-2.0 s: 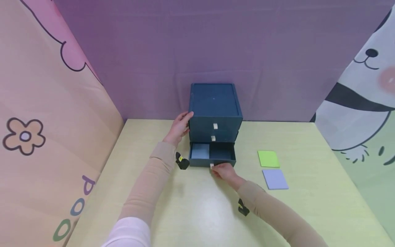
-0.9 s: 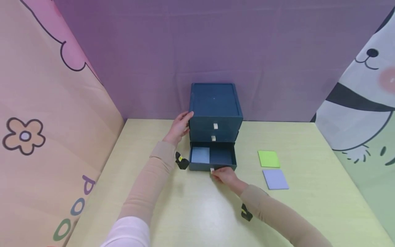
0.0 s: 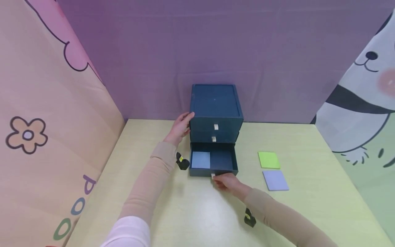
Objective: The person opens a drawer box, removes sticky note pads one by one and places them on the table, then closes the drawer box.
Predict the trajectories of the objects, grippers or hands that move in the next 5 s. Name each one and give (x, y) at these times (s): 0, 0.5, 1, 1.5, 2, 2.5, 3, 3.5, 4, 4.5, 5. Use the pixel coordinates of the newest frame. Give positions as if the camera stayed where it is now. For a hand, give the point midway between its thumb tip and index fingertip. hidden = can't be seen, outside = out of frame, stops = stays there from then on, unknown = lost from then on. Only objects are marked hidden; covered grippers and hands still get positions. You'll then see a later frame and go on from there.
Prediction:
right hand: (214, 179) (214, 181) (215, 184) (215, 186) (214, 189) (215, 192) (216, 200) (216, 195) (209, 161) stops

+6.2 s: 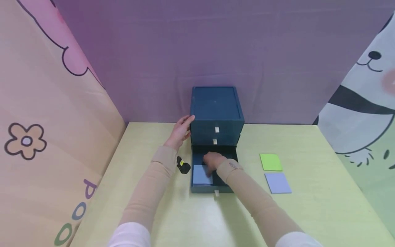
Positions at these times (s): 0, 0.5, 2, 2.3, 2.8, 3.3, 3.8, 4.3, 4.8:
light blue sticky note pad: (202, 174) (202, 174) (202, 163) (203, 164) (205, 164) (212, 165) (220, 168) (230, 171) (247, 172)
right hand: (208, 172) (209, 171) (209, 159) (209, 159) (212, 158) (218, 159) (226, 161) (235, 165) (252, 167)

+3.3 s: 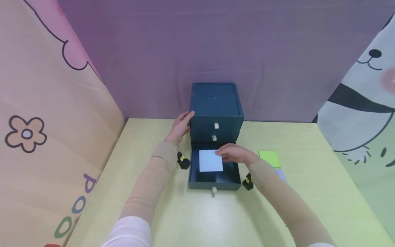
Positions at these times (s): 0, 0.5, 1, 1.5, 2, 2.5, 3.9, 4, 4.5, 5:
light blue sticky note pad: (211, 161) (219, 163) (229, 167) (245, 168) (262, 181) (276, 194) (288, 207) stops
right hand: (217, 155) (225, 157) (234, 161) (250, 163) (270, 175) (283, 186) (293, 199) (292, 199) (293, 198) (286, 177)

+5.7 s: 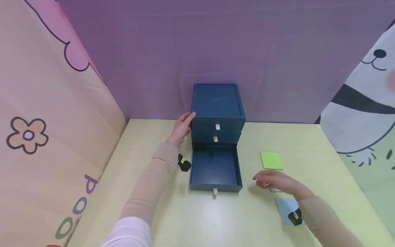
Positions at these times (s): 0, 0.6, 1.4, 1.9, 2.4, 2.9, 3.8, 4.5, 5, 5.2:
right hand: (256, 179) (233, 201) (217, 199) (217, 196) (217, 195) (217, 195) (218, 190) (218, 186) (218, 183) (218, 182)

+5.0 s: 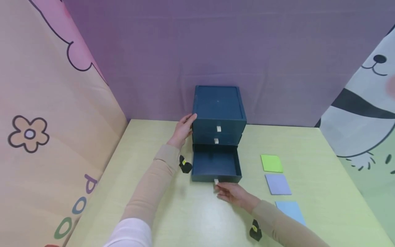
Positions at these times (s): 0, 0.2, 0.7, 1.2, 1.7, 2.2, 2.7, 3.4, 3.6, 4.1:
right hand: (218, 185) (218, 184) (217, 182) (216, 180) (217, 179) (216, 177) (217, 173) (217, 173) (217, 171) (217, 168)

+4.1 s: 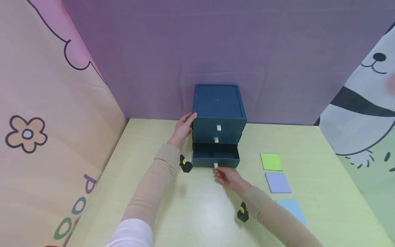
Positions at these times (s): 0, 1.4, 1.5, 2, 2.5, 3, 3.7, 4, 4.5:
dark blue drawer with white pull tab: (216, 157) (215, 154) (215, 153) (215, 153) (215, 151) (214, 150) stops
right hand: (217, 167) (216, 161) (216, 160) (216, 158) (215, 156) (215, 155) (215, 153) stops

